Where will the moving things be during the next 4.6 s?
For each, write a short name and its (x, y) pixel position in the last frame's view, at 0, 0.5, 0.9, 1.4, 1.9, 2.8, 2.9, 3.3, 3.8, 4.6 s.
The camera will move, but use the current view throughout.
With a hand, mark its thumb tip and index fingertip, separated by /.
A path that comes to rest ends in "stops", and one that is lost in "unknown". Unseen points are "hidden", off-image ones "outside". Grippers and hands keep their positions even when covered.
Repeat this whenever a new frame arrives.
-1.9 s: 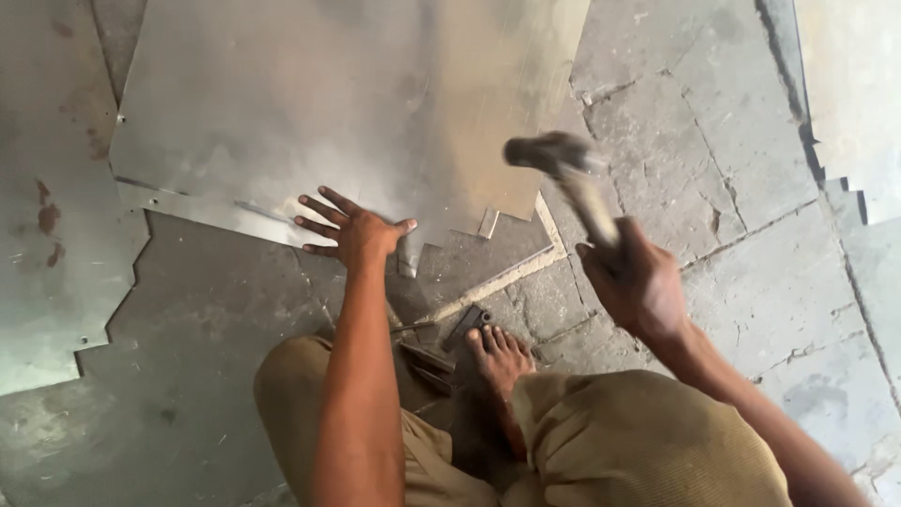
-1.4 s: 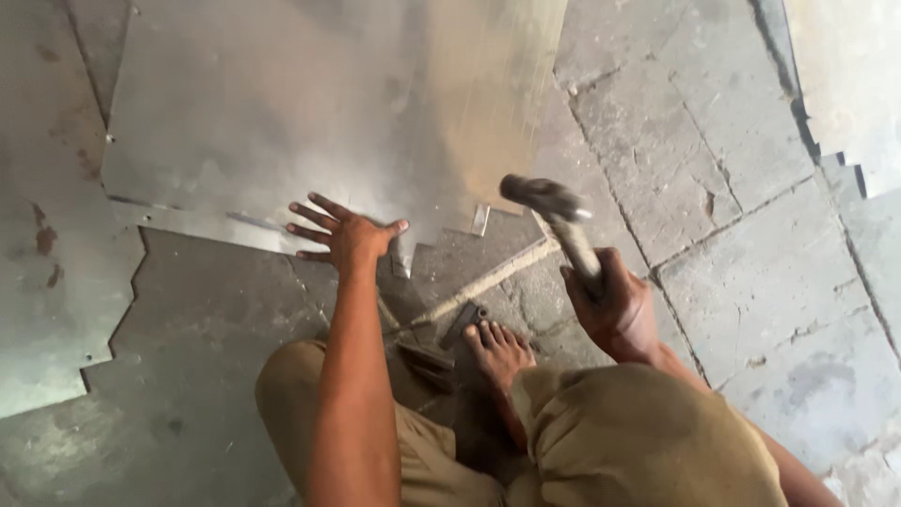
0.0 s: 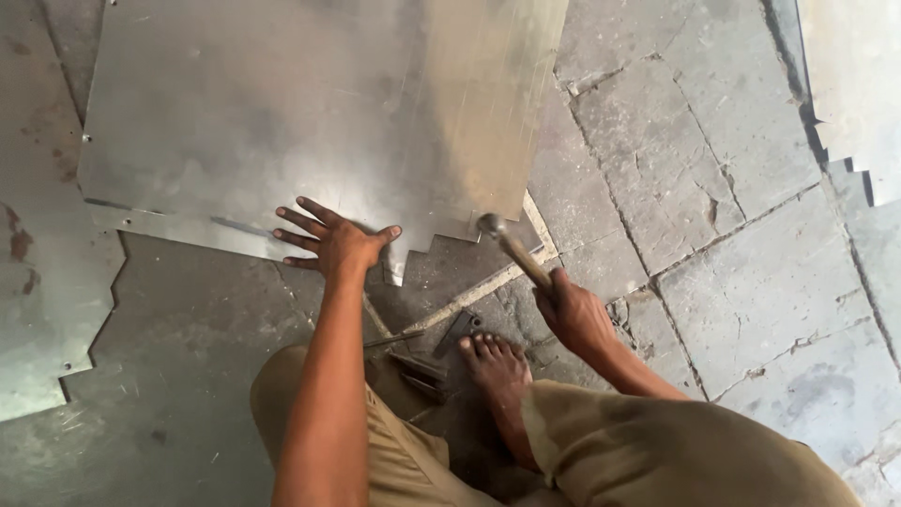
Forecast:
ball-peen hammer with wooden handle: (521, 256) (538, 258) (516, 271) (517, 239) (543, 297) (563, 324) (563, 324) (563, 324) (561, 312) (551, 297)
metal sheet with stepped corner and punched holes: (321, 106) (323, 118) (324, 119) (329, 106) (341, 90) (423, 106) (428, 106) (424, 92) (451, 91) (456, 76)
small steel nut: (474, 323) (474, 323) (474, 323) (474, 323) (474, 323) (487, 321) (501, 317) hidden hidden hidden
left hand: (401, 230)/(293, 199) (399, 230)/(291, 201) (401, 233)/(295, 204) (399, 233)/(292, 204) (303, 248)/(285, 256) (337, 253)/(341, 256) (303, 256)/(312, 253) (314, 236)/(319, 262) (347, 243)/(345, 276) (397, 313)/(396, 309)
right hand: (542, 294)/(560, 291) (544, 295)/(559, 288) (541, 306)/(555, 299) (535, 272)/(550, 266) (550, 340)/(560, 337) (480, 327)/(483, 307) (487, 318)/(488, 300) (414, 283)/(417, 269) (536, 313)/(559, 282) (549, 320)/(560, 310)

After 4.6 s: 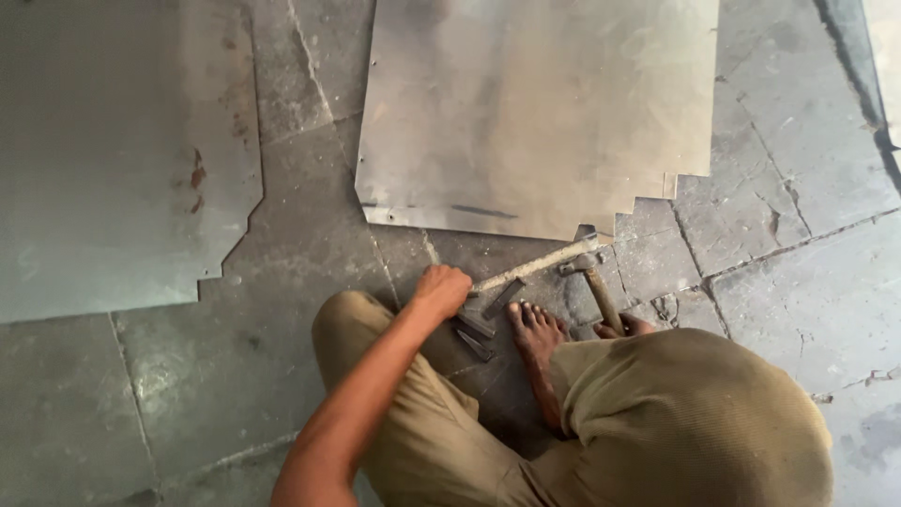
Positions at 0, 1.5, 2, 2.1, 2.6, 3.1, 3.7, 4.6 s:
ball-peen hammer with wooden handle: (601, 296) (527, 213) (729, 169) (675, 174) (626, 168) (737, 123) (552, 210) (521, 244)
thin steel punch: (465, 294) (462, 213) (426, 231) (421, 235) (421, 237) (458, 207) (466, 218) (468, 219)
left hand: (456, 291)/(455, 288) (479, 222)/(474, 212) (428, 233)/(436, 241) (430, 234)/(434, 251) (428, 236)/(434, 248) (476, 217)/(476, 213) (478, 229)/(477, 218) (478, 231)/(479, 220)
right hand: (598, 323)/(610, 317) (567, 247)/(578, 248) (651, 195)/(648, 198) (616, 217)/(622, 225) (597, 223)/(618, 213) (653, 205)/(669, 203) (594, 269)/(606, 253) (592, 271)/(599, 268)

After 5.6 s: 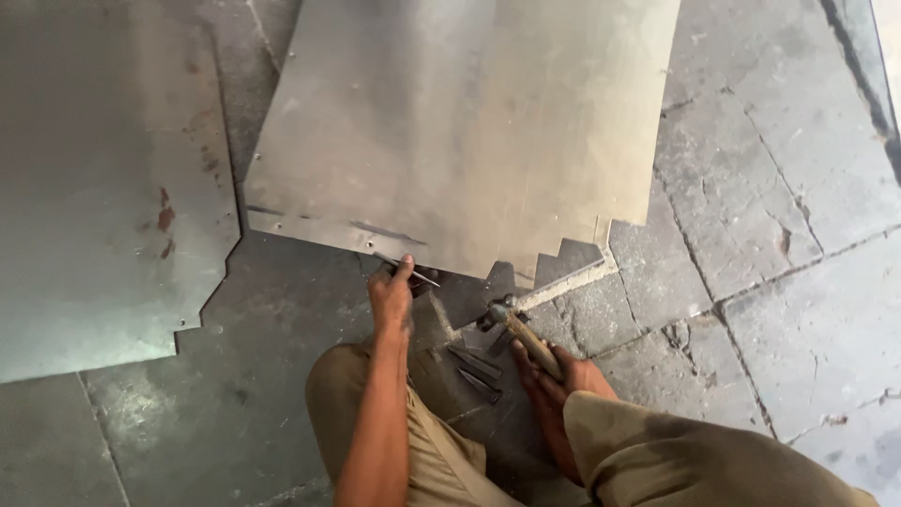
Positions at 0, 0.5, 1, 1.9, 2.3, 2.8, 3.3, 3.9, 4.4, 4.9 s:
ball-peen hammer with wooden handle: (528, 339) (527, 339) (545, 299) (527, 272) (824, 326) (529, 268) (526, 342) (527, 334) (545, 310) (553, 260)
metal sheet with stepped corner and punched holes: (462, 113) (474, 112) (471, 98) (471, 98) (471, 98) (471, 98) (471, 98) (434, 98) (443, 77) (443, 77)
thin steel punch: (408, 270) (418, 265) (456, 256) (461, 255) (467, 257) (469, 258) (427, 277) (376, 247) (457, 258) (467, 257)
left hand: (411, 257)/(416, 268) (423, 253)/(421, 267) (469, 250)/(467, 248) (475, 257)/(469, 247) (478, 259)/(471, 247) (478, 255)/(472, 248) (430, 257)/(432, 271) (379, 231)/(384, 241) (465, 247)/(459, 246) (477, 254)/(468, 241)
right hand: (537, 374)/(544, 346) (535, 372)/(538, 349) (567, 332)/(578, 317) (570, 299)/(575, 293) (671, 286)/(673, 287) (569, 303)/(573, 282) (537, 377)/(546, 342) (540, 373)/(541, 354) (552, 344)/(561, 336) (584, 284)/(573, 268)

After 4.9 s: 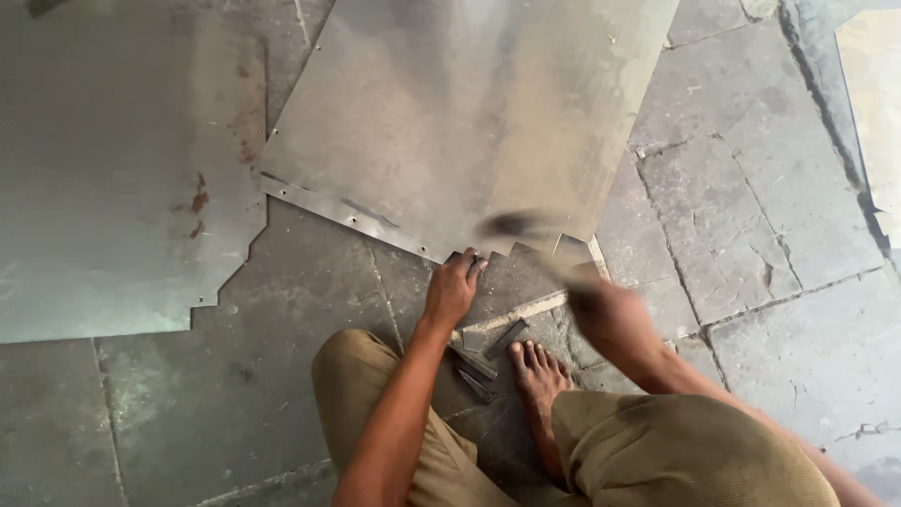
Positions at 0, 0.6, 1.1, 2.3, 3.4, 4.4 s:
ball-peen hammer with wooden handle: (552, 265) (530, 284) (536, 288) (584, 368) (638, 285) (768, 328)
metal sheet with stepped corner and punched holes: (467, 101) (467, 101) (467, 101) (463, 152) (477, 125) (487, 126)
thin steel punch: (473, 262) (471, 261) (474, 264) (456, 347) stops
left hand: (481, 263)/(474, 252) (481, 269)/(476, 253) (479, 265)/(475, 253) (406, 247)/(398, 258) (437, 245)/(414, 260) (442, 243)/(423, 259)
right hand: (578, 288)/(569, 273) (568, 302)/(572, 293) (562, 325)/(570, 313) (581, 388)/(591, 385) (612, 317)/(626, 321) (615, 281)/(618, 270)

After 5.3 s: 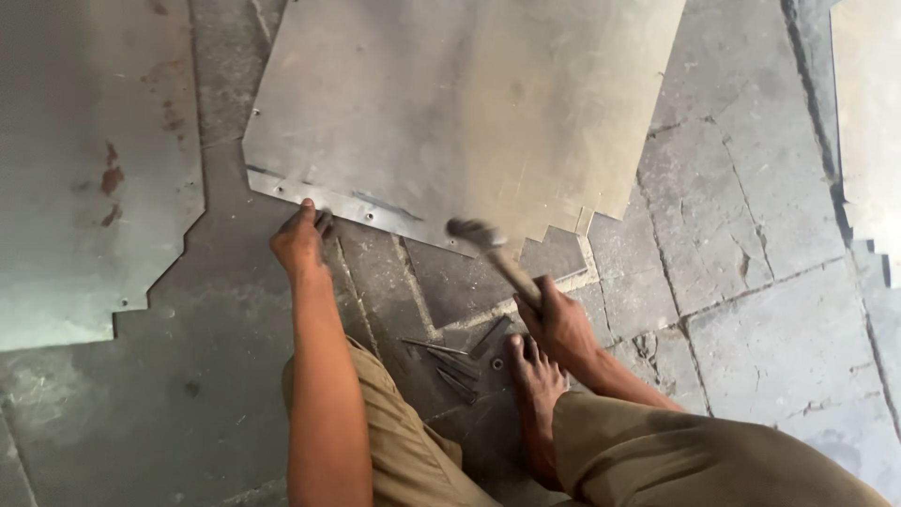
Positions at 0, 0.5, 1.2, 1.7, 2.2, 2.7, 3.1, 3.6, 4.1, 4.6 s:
ball-peen hammer with wooden handle: (510, 269) (564, 297) (544, 270) (533, 272) (544, 267) (520, 309) (610, 338) (515, 303) (601, 356) (651, 376)
metal sheet with stepped corner and punched holes: (462, 96) (482, 93) (532, 115) (530, 120) (536, 119) (590, 131) (590, 128) (591, 120) (589, 131) (593, 59)
left hand: (307, 205)/(313, 209) (356, 211)/(353, 231) (363, 233)/(338, 241) (360, 231)/(344, 234) (367, 226)/(351, 239) (442, 256)/(405, 258) (439, 254)/(405, 256) (442, 254)/(409, 257) (444, 237)/(437, 248) (426, 234)/(414, 256)
right hand: (523, 302)/(539, 297) (572, 338)/(589, 337) (555, 315)/(570, 308) (541, 318)/(557, 311) (555, 313)/(570, 306) (549, 333)/(561, 321) (559, 337)/(569, 323) (540, 331)/(557, 326) (606, 376)/(616, 369) (651, 289)/(672, 249)

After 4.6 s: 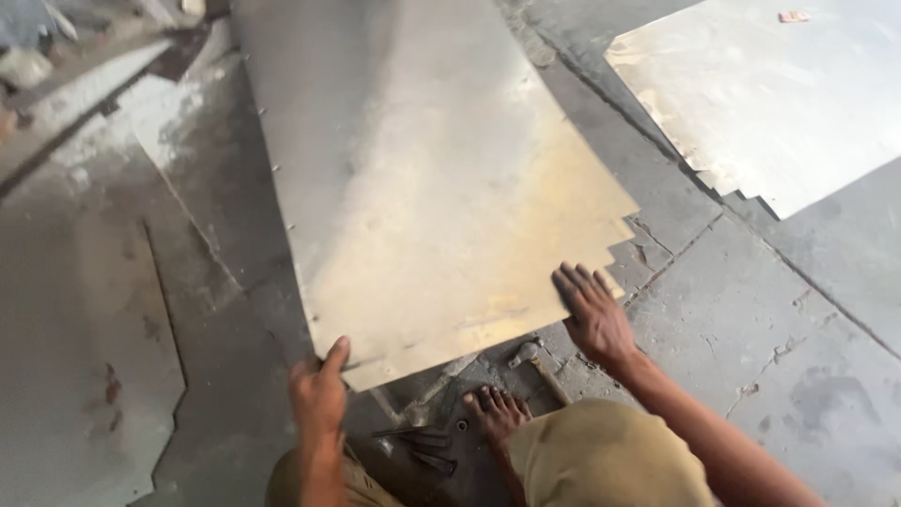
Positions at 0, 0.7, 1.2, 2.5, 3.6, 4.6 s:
ball-peen hammer with wooden handle: (549, 380) (549, 380) (549, 380) (659, 206) (512, 271) (640, 263)
metal sheet with stepped corner and punched holes: (415, 169) (416, 115) hidden (407, 226) (394, 227) (430, 212)
left hand: (344, 337)/(346, 358) (387, 246)/(349, 263) unknown
right hand: (563, 307)/(556, 268) (490, 363)/(514, 303) (471, 315)/(464, 280) (600, 283)/(604, 268) (523, 314)/(540, 312) (569, 294)/(562, 274)

